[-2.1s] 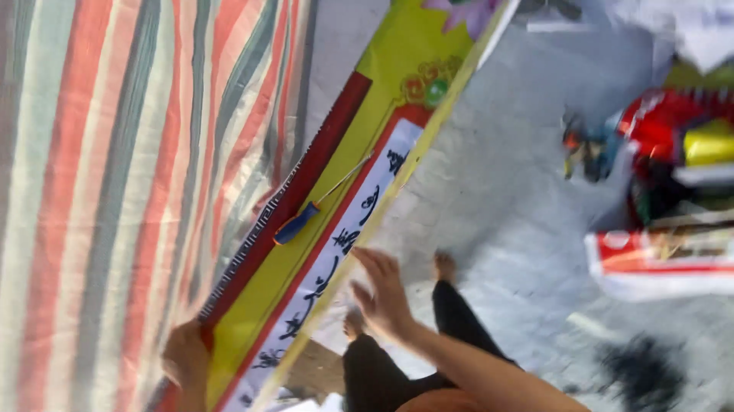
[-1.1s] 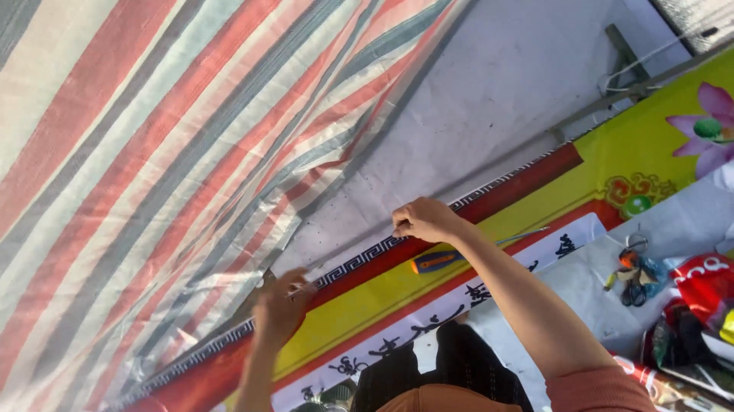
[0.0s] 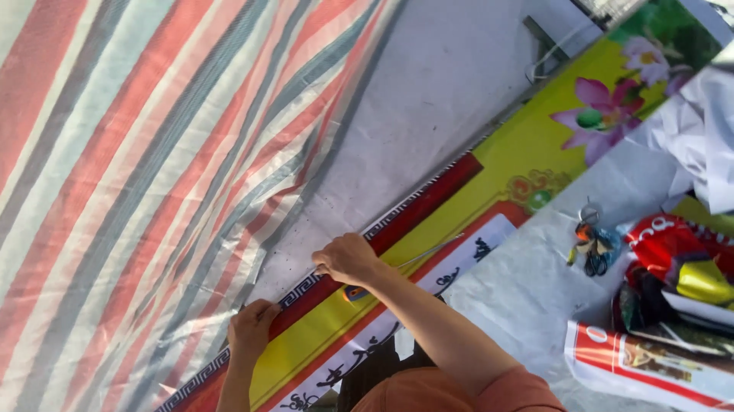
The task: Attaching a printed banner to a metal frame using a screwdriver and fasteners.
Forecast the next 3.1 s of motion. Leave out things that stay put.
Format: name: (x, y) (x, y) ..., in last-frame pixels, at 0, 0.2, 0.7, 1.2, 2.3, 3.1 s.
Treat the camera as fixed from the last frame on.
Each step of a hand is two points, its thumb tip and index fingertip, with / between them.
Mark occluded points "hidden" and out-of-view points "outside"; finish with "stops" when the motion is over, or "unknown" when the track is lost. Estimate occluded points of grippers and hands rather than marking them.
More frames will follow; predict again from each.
yellow printed banner: (384, 286) (385, 279) (386, 276) (381, 287) (348, 318) (349, 321)
left hand: (276, 306)/(277, 312) (275, 304)/(277, 311) (279, 302)/(282, 311) (286, 296)/(292, 306) (295, 298)/(296, 307) (316, 300)/(311, 291)
right hand: (316, 276)/(326, 268) (314, 272)/(324, 267) (315, 272)/(326, 268) (317, 273)/(327, 269) (313, 279)/(321, 280) (313, 281)/(322, 283)

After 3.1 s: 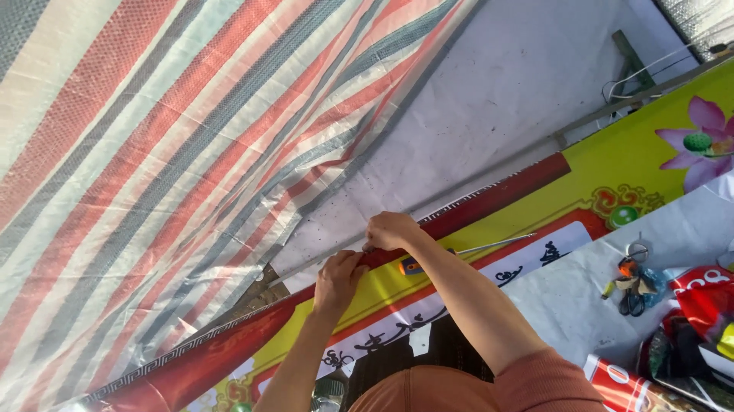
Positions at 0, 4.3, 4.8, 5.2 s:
right hand: (371, 245)/(377, 249) (400, 328)/(399, 330) (457, 348)/(458, 350) (502, 378)/(505, 384)

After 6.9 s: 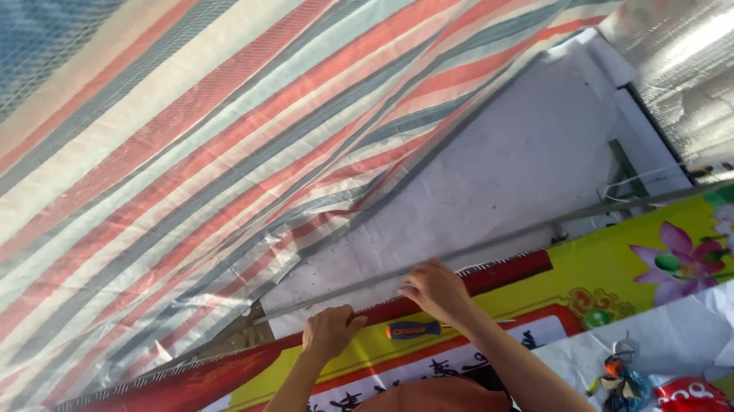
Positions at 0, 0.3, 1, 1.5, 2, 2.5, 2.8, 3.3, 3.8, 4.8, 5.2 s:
yellow printed banner: (419, 348) (400, 354) (379, 347) (405, 332) (429, 329) (449, 324) (448, 331) (458, 331) (447, 335) (373, 353) (397, 342)
left hand: (363, 316)/(348, 328) (361, 320)/(353, 301) (351, 358)/(347, 370) (362, 367)/(353, 376) (360, 374)/(355, 387) (357, 365)/(350, 373) (335, 318)/(331, 320) (331, 320)/(328, 318) (330, 354)/(335, 355) (333, 396)/(334, 408) (345, 399)/outside
right hand: (404, 292)/(414, 290) (380, 319)/(388, 303) (401, 331)/(402, 333) (442, 314)/(438, 308) (486, 296)/(483, 285) (540, 277)/(538, 270) (569, 266)/(567, 259) (570, 301)/(570, 298) (478, 302)/(478, 297) (439, 338)/(433, 333) (475, 313)/(468, 305)

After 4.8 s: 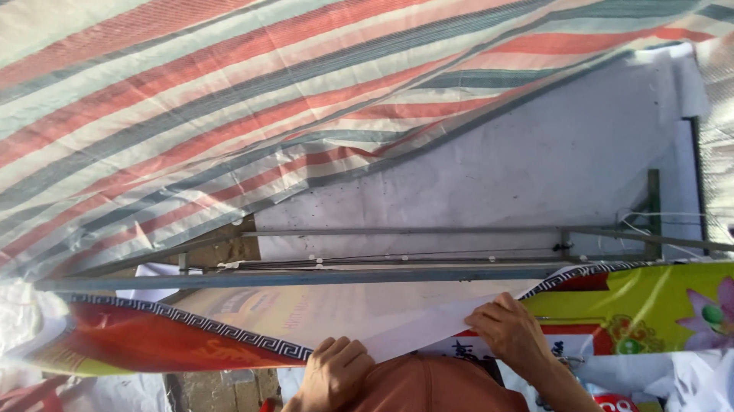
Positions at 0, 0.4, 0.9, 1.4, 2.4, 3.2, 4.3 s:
yellow printed banner: (407, 320) (430, 315) (451, 305) (484, 314) (513, 318) (518, 316) (527, 316)
left hand: (366, 355)/(364, 368) (372, 359)/(365, 371) (358, 279)/(354, 282) (508, 277)/(494, 263) (530, 261)/(522, 260) (536, 259)/(524, 259) (529, 253)/(515, 255)
right hand: (473, 323)/(467, 316) (511, 309)/(505, 298) (556, 269)/(556, 253) (544, 260)/(547, 263) (537, 257)/(546, 264) (527, 256)/(526, 260) (537, 255)/(532, 262)

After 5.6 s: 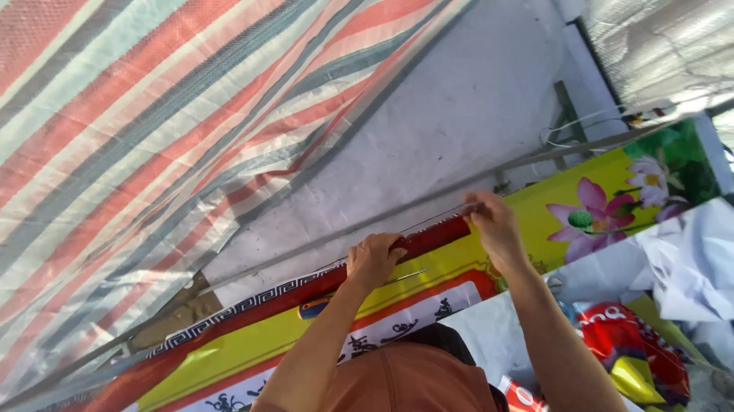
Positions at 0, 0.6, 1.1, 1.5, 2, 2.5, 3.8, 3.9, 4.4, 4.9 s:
blue and orange screwdriver: (335, 301) (335, 301) (335, 301) (335, 301) (335, 301) (335, 301) (335, 301) (349, 300) (469, 325) (492, 266)
right hand: (471, 216)/(463, 201) (427, 251)/(428, 243) (421, 246)/(422, 237) (413, 246)/(416, 229) (416, 242)/(418, 227) (417, 247)/(418, 229) (346, 318)/(344, 303) (346, 317)/(347, 302) (455, 331)/(448, 320) (476, 277)/(493, 265)

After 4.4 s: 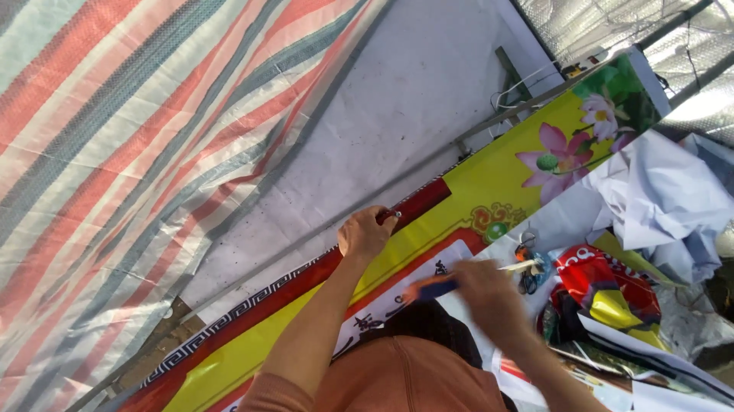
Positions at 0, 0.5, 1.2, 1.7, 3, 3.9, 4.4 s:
blue and orange screwdriver: (468, 280) (490, 215) (463, 210) (461, 219) stops
right hand: (458, 287)/(450, 277) (472, 225)/(486, 209) (449, 218)/(462, 207) (463, 236)/(481, 207) (492, 240)/(483, 219) (483, 246)/(485, 203) (496, 235)/(485, 219)

